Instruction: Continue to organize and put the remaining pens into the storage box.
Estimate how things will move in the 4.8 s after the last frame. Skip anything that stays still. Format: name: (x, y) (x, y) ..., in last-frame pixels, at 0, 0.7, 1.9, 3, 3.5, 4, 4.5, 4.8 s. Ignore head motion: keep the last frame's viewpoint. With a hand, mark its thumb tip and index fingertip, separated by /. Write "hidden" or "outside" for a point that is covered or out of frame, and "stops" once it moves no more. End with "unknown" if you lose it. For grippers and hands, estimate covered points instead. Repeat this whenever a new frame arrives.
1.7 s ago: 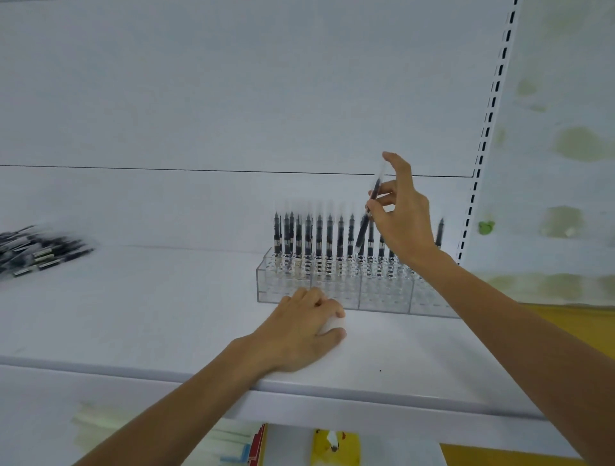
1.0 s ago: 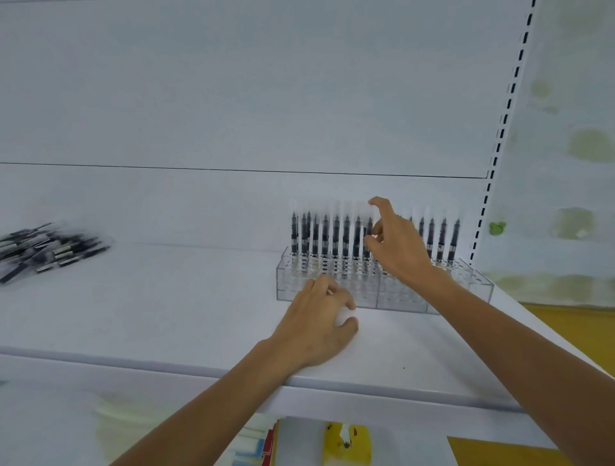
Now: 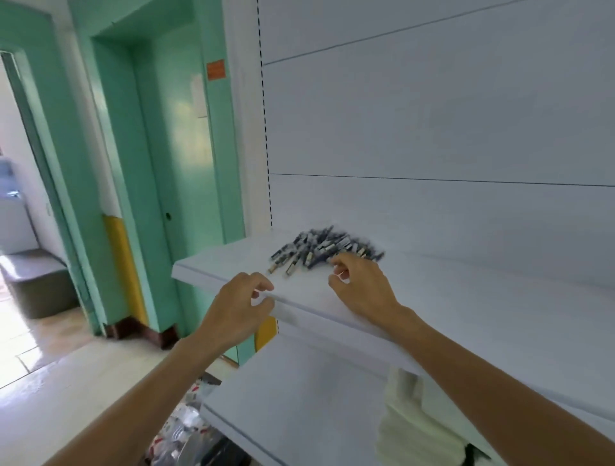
black pen with clear cap: hidden hidden (291, 259) (476, 275) outside outside outside outside
black pen with clear cap: hidden hidden (249, 236) (392, 257) outside outside outside outside
black pen with clear cap: hidden hidden (247, 243) (398, 257) outside outside outside outside
left hand: (272, 295)/(276, 288) (285, 262)/(282, 247) (246, 243)/(244, 244) (400, 265)/(380, 272) outside outside outside outside
right hand: (329, 273)/(330, 261) (304, 230)/(302, 227) (285, 238)/(277, 236) (471, 260)/(516, 215) outside outside outside outside

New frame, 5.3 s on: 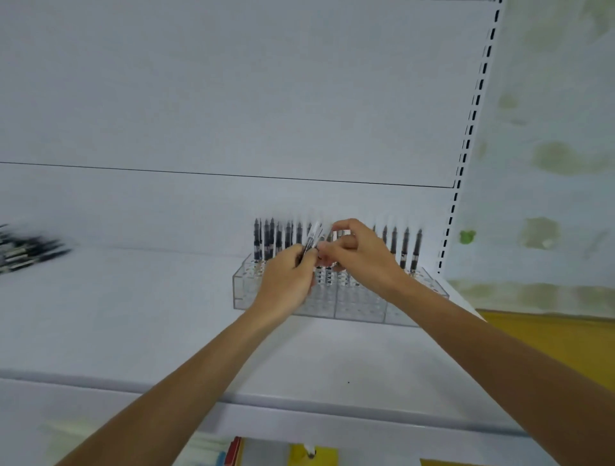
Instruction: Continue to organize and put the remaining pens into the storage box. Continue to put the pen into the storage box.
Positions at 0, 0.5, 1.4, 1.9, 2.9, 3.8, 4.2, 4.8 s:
black pen with clear cap: (307, 244) (312, 258) (334, 249) (383, 211) hidden hidden hidden hidden
black pen with clear cap: (315, 243) (376, 217) hidden hidden hidden hidden hidden hidden
left hand: (313, 246)/(317, 266) (317, 264)/(312, 283) (338, 253)/(343, 266) (356, 341)/(359, 328) (163, 287)/(168, 281) outside outside outside
right hand: (319, 241)/(325, 230) (382, 199)/(389, 168) (336, 232)/(344, 224) (394, 193)/(401, 164) (193, 232)/(188, 211) outside outside outside

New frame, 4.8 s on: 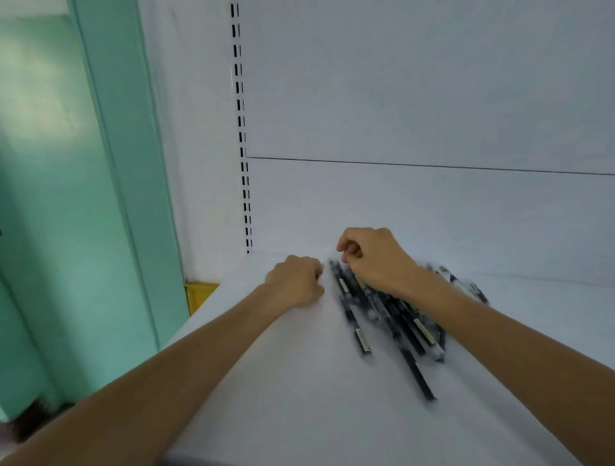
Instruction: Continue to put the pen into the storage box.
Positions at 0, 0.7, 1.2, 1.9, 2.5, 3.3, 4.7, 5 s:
black pen with clear cap: hidden (353, 332) (492, 307) hidden hidden outside hidden hidden
black pen with clear cap: hidden (281, 287) (384, 302) hidden outside outside outside outside
black pen with clear cap: hidden hidden (391, 305) hidden outside outside outside outside
left hand: (316, 283)/(319, 268) (282, 291)/(263, 294) (380, 311)/(367, 339) unknown
right hand: (355, 252)/(339, 253) (333, 303)/(329, 292) (497, 266)/(492, 219) unknown

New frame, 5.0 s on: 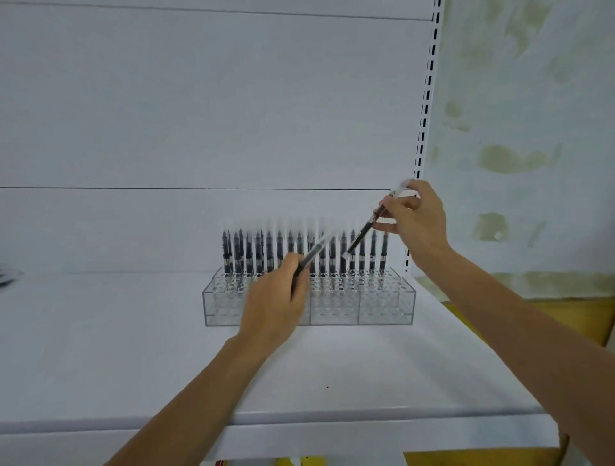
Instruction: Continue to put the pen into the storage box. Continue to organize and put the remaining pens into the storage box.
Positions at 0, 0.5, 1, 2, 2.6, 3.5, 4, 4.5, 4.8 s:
black pen with clear cap: (311, 255) (315, 252) (314, 255) (383, 219) (365, 252) hidden hidden hidden hidden
black pen with clear cap: (375, 219) (354, 247) (355, 248) hidden hidden hidden hidden hidden hidden
left hand: (307, 266)/(310, 272) (303, 268)/(303, 282) (307, 271)/(309, 282) (362, 342)/(367, 338) (361, 345)/(367, 337) outside outside outside outside
right hand: (386, 200)/(392, 187) (356, 233)/(352, 206) (361, 237)/(354, 204) (385, 205)/(393, 167) (370, 252)/(363, 216) outside outside outside outside

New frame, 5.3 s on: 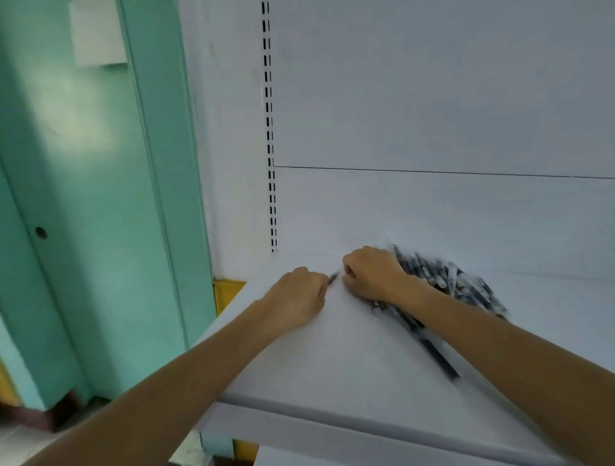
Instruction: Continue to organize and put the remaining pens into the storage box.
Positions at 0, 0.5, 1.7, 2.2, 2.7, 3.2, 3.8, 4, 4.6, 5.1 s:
black pen with clear cap: hidden (345, 248) hidden outside outside outside outside outside hidden hidden
black pen with clear cap: (331, 280) (288, 274) outside outside outside outside outside outside outside outside
left hand: (318, 285)/(315, 295) (272, 288)/(279, 283) outside outside outside outside outside outside outside outside
right hand: (348, 270)/(354, 272) (350, 255)/(351, 259) unknown

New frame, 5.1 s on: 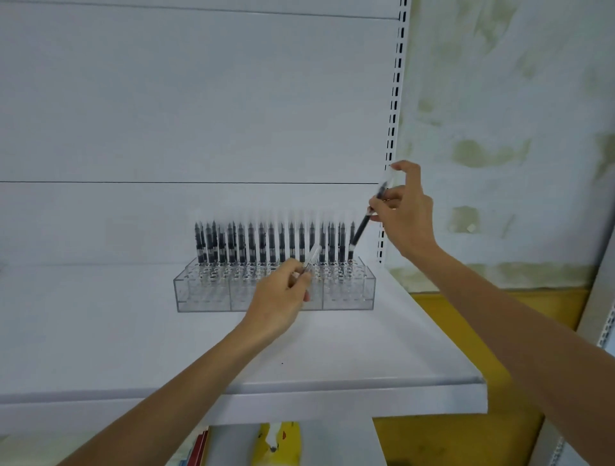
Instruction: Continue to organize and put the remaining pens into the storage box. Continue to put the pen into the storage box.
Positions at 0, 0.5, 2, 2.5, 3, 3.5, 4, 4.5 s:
black pen with clear cap: (370, 211) (353, 242) hidden hidden hidden hidden hidden hidden
black pen with clear cap: (306, 264) (280, 272) (192, 242) hidden hidden hidden hidden hidden
left hand: (309, 269)/(314, 277) (274, 282)/(278, 298) (169, 316)/(177, 304) outside outside outside outside outside
right hand: (375, 201)/(391, 168) (353, 242)/(350, 209) (195, 231)/(189, 208) (85, 209)/(92, 169) outside outside outside outside

